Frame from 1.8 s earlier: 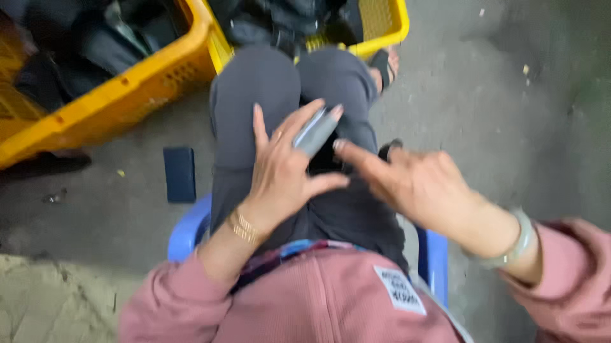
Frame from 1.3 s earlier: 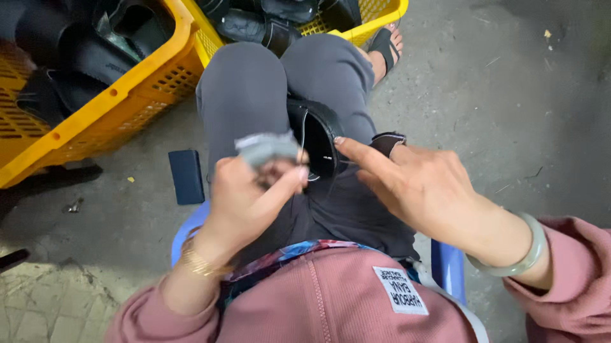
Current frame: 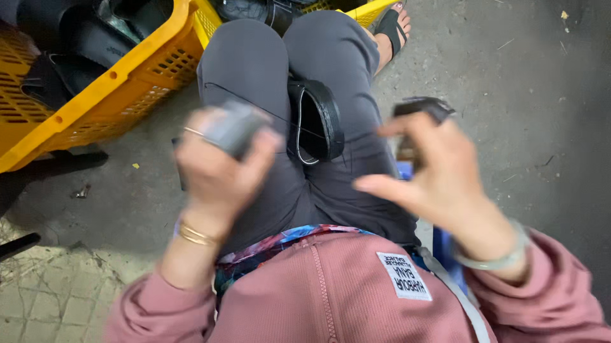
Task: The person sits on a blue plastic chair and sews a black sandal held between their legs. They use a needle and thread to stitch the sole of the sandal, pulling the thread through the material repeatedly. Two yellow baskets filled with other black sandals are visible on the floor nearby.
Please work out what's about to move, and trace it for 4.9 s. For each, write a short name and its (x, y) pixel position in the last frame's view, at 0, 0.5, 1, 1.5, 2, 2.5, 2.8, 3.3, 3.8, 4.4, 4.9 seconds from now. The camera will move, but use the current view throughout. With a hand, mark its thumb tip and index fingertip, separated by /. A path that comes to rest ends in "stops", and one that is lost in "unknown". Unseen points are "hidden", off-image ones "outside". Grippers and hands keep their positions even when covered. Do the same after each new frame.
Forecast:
black slide sandal: (316, 121) (316, 121) (316, 121) (316, 121) (316, 121) (316, 121) (320, 117) (327, 103) (306, 104) (294, 93) (315, 119)
wooden-handled sewing awl: (407, 152) (409, 159) (400, 139) (419, 120) (411, 127) (485, 86) (371, 125) (579, 116) (377, 217) (331, 110) (371, 130)
black sewing thread: (305, 131) (260, 105) (305, 122) (267, 101) (257, 103) (424, 125) (434, 133) (456, 148) (380, 163) (180, 172) hidden
left hand: (264, 129)/(252, 113) (323, 204)/(305, 158) (250, 94)/(274, 84) (137, 22)/(158, 14) (138, 16)/(168, 34) (256, 160)/(217, 88) (340, 165)/(317, 85) (324, 169)/(310, 146) (313, 193)/(321, 208) (84, 193)/(47, 224) (340, 164)/(304, 78)
right hand: (368, 180)/(387, 151) (420, 162)/(401, 117) (375, 154)/(367, 104) (381, 131)/(372, 117) (379, 117)/(373, 143) (454, 92)/(468, 81) (340, 122)/(334, 119) (533, 111)/(530, 123) (346, 222)/(340, 218) (318, 125)/(307, 74) (384, 149)/(352, 108)

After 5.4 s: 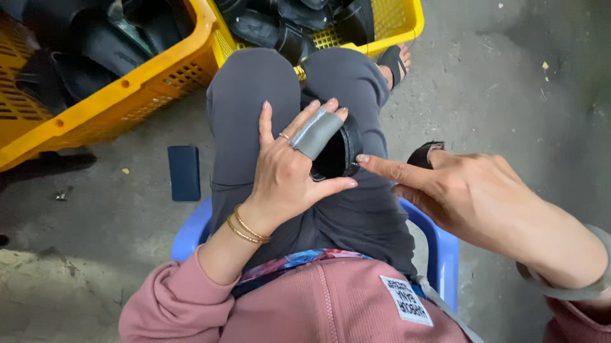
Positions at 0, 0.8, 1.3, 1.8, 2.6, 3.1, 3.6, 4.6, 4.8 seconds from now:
black slide sandal: (334, 149) (336, 156) (333, 139) (333, 139) (333, 139) (333, 139) (333, 139) (329, 144) (328, 130)
wooden-handled sewing awl: (384, 174) (375, 173) (370, 172) (377, 178) (438, 216) hidden hidden (364, 118) (388, 151)
black sewing thread: hidden hidden (227, 189) (332, 174) (324, 148) (292, 124) (389, 162) (263, 154) (241, 153)
left hand: (357, 184)/(341, 116) (356, 181)/(356, 115) (326, 195)/(325, 184) (340, 187)/(337, 170) (283, 121)/(293, 92) (385, 253)/(387, 236) (286, 206)/(300, 207) (332, 179)/(304, 102) (358, 197)/(350, 136)
right hand: (404, 194)/(369, 158) (384, 182)/(362, 144) (381, 183)/(363, 151) (393, 189)/(365, 157) (446, 219)/(414, 212) (389, 206)/(351, 188) unknown

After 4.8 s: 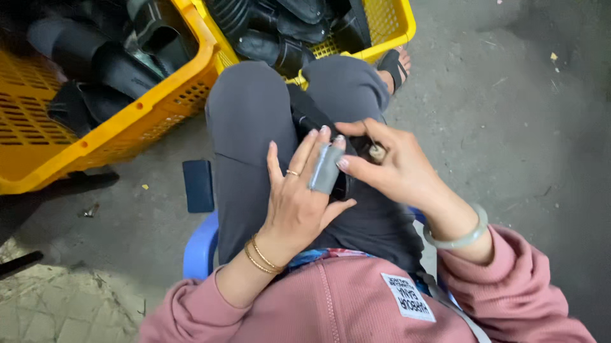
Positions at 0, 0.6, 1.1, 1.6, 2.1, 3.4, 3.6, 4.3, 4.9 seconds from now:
black slide sandal: (320, 135) (324, 154) (324, 154) (325, 150) (325, 154) (326, 145) stops
wooden-handled sewing awl: (376, 152) (434, 202) (385, 209) (384, 205) (384, 201) hidden hidden (452, 181) (412, 197)
black sewing thread: (239, 161) (324, 202) (322, 198) (236, 205) (236, 205) (387, 210) (336, 194) (408, 177) (310, 168)
left hand: (353, 198)/(338, 139) (244, 208)/(238, 228) (280, 204)/(257, 156) (352, 204)/(344, 149) (347, 212)/(330, 168) (341, 188)/(356, 175) (262, 142)/(245, 123) (339, 219)/(343, 190) (234, 137)/(263, 123)
right hand: (342, 162)/(339, 129) (411, 221)/(405, 205) (395, 225)/(369, 194) (401, 212)/(358, 178) (376, 212)/(363, 173) (471, 255)/(431, 217) (433, 223)/(411, 223) (451, 190)/(445, 154) (382, 206)/(376, 209)

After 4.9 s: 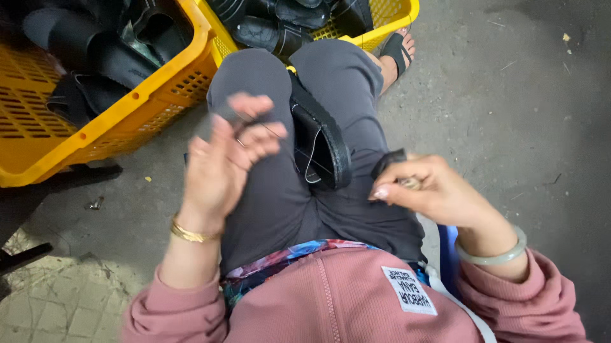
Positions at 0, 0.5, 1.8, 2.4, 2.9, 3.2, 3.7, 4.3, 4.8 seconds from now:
wooden-handled sewing awl: (409, 182) (414, 195) (416, 163) (384, 193) (371, 183) (373, 184) (369, 182) (404, 188) (436, 194)
black sewing thread: (301, 152) (298, 150) (298, 167) (212, 166) (212, 166) (212, 166) (246, 165) (392, 184) (282, 149)
left hand: (221, 121)/(252, 106) (167, 77)/(194, 65) (284, 193)/(296, 184) (333, 202)/(314, 140) (350, 185)/(341, 129) (339, 190)/(324, 149) (331, 191)/(334, 153) (347, 179)/(358, 153) (201, 115)/(193, 92)
right hand: (378, 191)/(372, 194) (377, 199)/(372, 205) (404, 186)/(391, 160) (402, 200)/(363, 172) (376, 189)/(360, 166) (383, 195)/(368, 173) (384, 190)/(354, 165) (545, 236)/(457, 207) (403, 218)/(411, 196)

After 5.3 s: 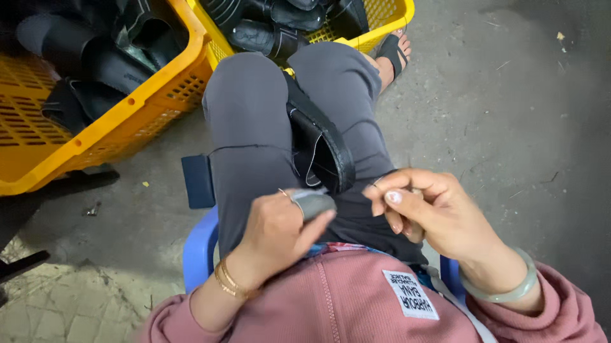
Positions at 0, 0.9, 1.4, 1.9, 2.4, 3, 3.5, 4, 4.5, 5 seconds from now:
black slide sandal: (320, 136) (320, 136) (320, 136) (320, 136) (304, 106) (310, 117) (310, 117) (305, 112) (304, 109) (304, 105)
wooden-handled sewing awl: (414, 200) (405, 180) (452, 188) (433, 92) (350, 151) (390, 254) (375, 204) (376, 202) (372, 198) (358, 179)
black sewing thread: (263, 147) (303, 157) (309, 167) (267, 192) (230, 215) (247, 203) (258, 195) (220, 192) stops
left hand: (333, 216)/(313, 218) (233, 132)/(258, 121) (139, 125)/(162, 144) (138, 181)/(126, 188) (353, 203)/(320, 209) (289, 222)/(292, 235) (177, 169)/(161, 138) (339, 195)/(335, 146) (340, 193)/(337, 143) (340, 185)/(340, 134)
right hand: (386, 195)/(371, 198) (375, 184)/(368, 181) (485, 136)/(475, 177) (425, 98)/(414, 77) (335, 153)/(321, 117) (368, 252)/(360, 241) (383, 216)/(355, 185) (390, 216)/(360, 185) (394, 212)/(359, 180) (366, 194)/(356, 174)

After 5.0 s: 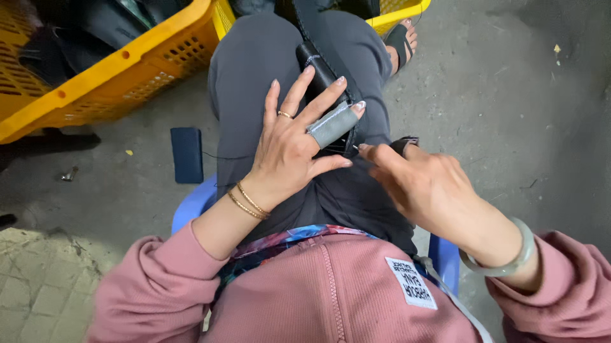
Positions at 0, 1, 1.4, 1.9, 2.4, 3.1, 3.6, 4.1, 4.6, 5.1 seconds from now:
wooden-handled sewing awl: (370, 158) (365, 167) (365, 170) (394, 203) (424, 238) (376, 201) (567, 134) (418, 180) (500, 154) (391, 180)
black sewing thread: (229, 157) (243, 158) (235, 154) (248, 158) (358, 208) (282, 117) (417, 141) (312, 145) (496, 48) (301, 155)
left hand: (350, 163)/(361, 108) (336, 162)/(323, 177) (329, 161)/(330, 144) (346, 186)/(367, 136) (310, 146)/(337, 126) (364, 226)/(338, 224) (297, 182)/(290, 177) (182, 71)/(202, 94) (355, 183)/(324, 186) (249, 139)/(236, 118)
right hand: (377, 173)/(369, 152) (377, 183)/(361, 149) (371, 183)/(361, 151) (414, 198)/(371, 160) (422, 243)/(401, 191) (387, 199)/(348, 189) (522, 126)/(565, 73) (454, 141)/(435, 166) (455, 146)/(456, 148) (403, 190)/(369, 158)

